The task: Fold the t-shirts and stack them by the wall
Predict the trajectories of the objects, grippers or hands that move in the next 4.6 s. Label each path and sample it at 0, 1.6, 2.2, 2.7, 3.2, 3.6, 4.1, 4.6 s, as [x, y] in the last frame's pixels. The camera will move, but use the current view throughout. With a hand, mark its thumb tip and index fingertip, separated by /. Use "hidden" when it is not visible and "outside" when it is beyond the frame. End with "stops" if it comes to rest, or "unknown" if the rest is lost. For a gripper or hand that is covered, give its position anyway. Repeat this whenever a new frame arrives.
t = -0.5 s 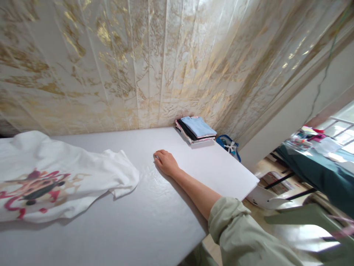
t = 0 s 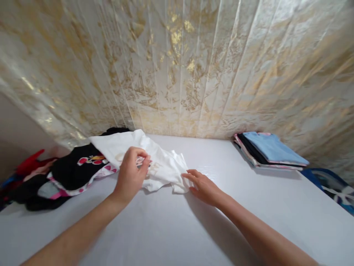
white t-shirt with printed front: [150, 163] [212, 168] [226, 191] [226, 167] [188, 191] [184, 191] [180, 192] [177, 201]
right hand: [193, 188]/[182, 177] [261, 149]/[259, 153] [321, 186]/[308, 187] unknown

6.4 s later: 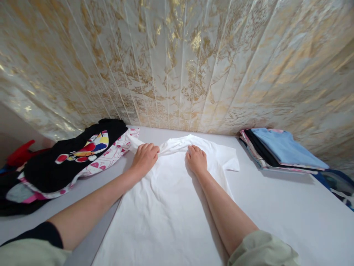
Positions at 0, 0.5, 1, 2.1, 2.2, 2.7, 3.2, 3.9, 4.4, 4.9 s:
white t-shirt with printed front: [169, 192] [169, 193] [172, 191] [179, 191] [178, 191] [175, 191] [177, 190] [175, 190] [173, 186] [174, 185]
left hand: [156, 152]/[158, 153] [161, 142]/[161, 142] [178, 150]/[177, 144] [158, 141]/[159, 137] [158, 141]/[159, 137] [145, 139]/[146, 134] [138, 145]/[137, 143] [145, 140]/[146, 137] [166, 135]/[164, 136] unknown
right hand: [189, 153]/[189, 147] [189, 153]/[189, 147] [189, 151]/[193, 145] [213, 149]/[217, 144] [203, 148]/[206, 142] [177, 153]/[178, 145] [178, 153]/[179, 145] [179, 153]/[177, 150] stops

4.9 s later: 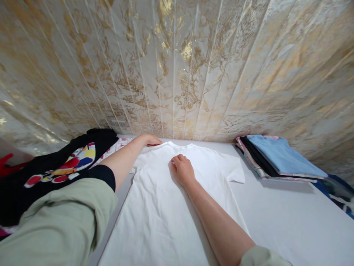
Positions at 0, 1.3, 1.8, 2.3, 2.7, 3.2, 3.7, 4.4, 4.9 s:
white t-shirt with printed front: [169, 202] [172, 198] [173, 197] [172, 194] [174, 196] [179, 204] [178, 214] [175, 221] [177, 218]
right hand: [174, 164]/[172, 162] [192, 158]/[197, 151] [204, 151]/[204, 145] [206, 145]/[205, 145] [204, 159]/[207, 152] [214, 173]/[217, 163] [215, 174]/[216, 165] [181, 253]/[169, 229] outside/[252, 246]

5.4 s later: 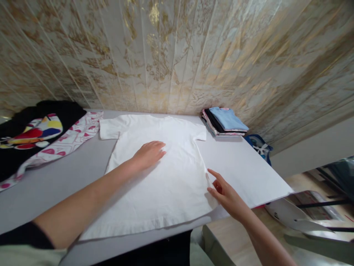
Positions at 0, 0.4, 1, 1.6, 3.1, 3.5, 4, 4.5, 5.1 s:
left hand: [164, 153]/[165, 147] [166, 153]/[166, 144] [160, 216]/[167, 195] [157, 224]/[162, 216] [126, 227]/[135, 224] [76, 246]/[87, 244] [108, 164]/[107, 157] [112, 157]/[115, 149] [142, 138]/[138, 131]
right hand: [210, 187]/[207, 173] [218, 191]/[214, 183] [204, 203]/[195, 194] [180, 206]/[178, 210] [175, 223]/[166, 219] [205, 215]/[198, 217] [205, 163]/[206, 156] [202, 157]/[202, 152] [179, 138]/[181, 132]

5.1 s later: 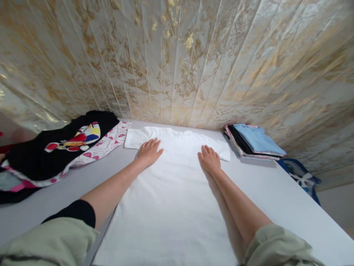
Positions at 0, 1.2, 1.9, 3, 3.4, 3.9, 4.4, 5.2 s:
white t-shirt with printed front: [174, 186] [172, 177] [172, 172] stops
left hand: [162, 150]/[160, 142] [165, 134]/[165, 129] [200, 152]/[200, 144] stops
right hand: [199, 153]/[201, 147] [198, 143]/[201, 137] [207, 143]/[207, 137] [225, 152]/[229, 153] [228, 154]/[225, 148] [221, 158]/[217, 155] [219, 156]/[216, 155] [223, 157]/[220, 156]

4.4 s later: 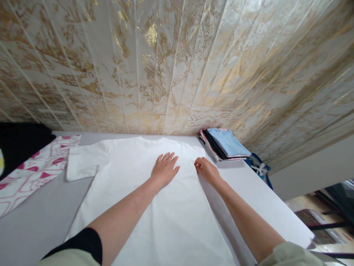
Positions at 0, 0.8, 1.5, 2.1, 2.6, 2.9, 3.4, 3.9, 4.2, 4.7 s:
right hand: [197, 167]/[195, 165] [202, 167]/[199, 167] [205, 171]/[199, 169] [205, 163]/[207, 164] [206, 162]/[206, 159] [204, 165]/[206, 163] [201, 165]/[204, 166] [202, 163]/[207, 164] [203, 164]/[206, 160] [202, 157]/[204, 159]

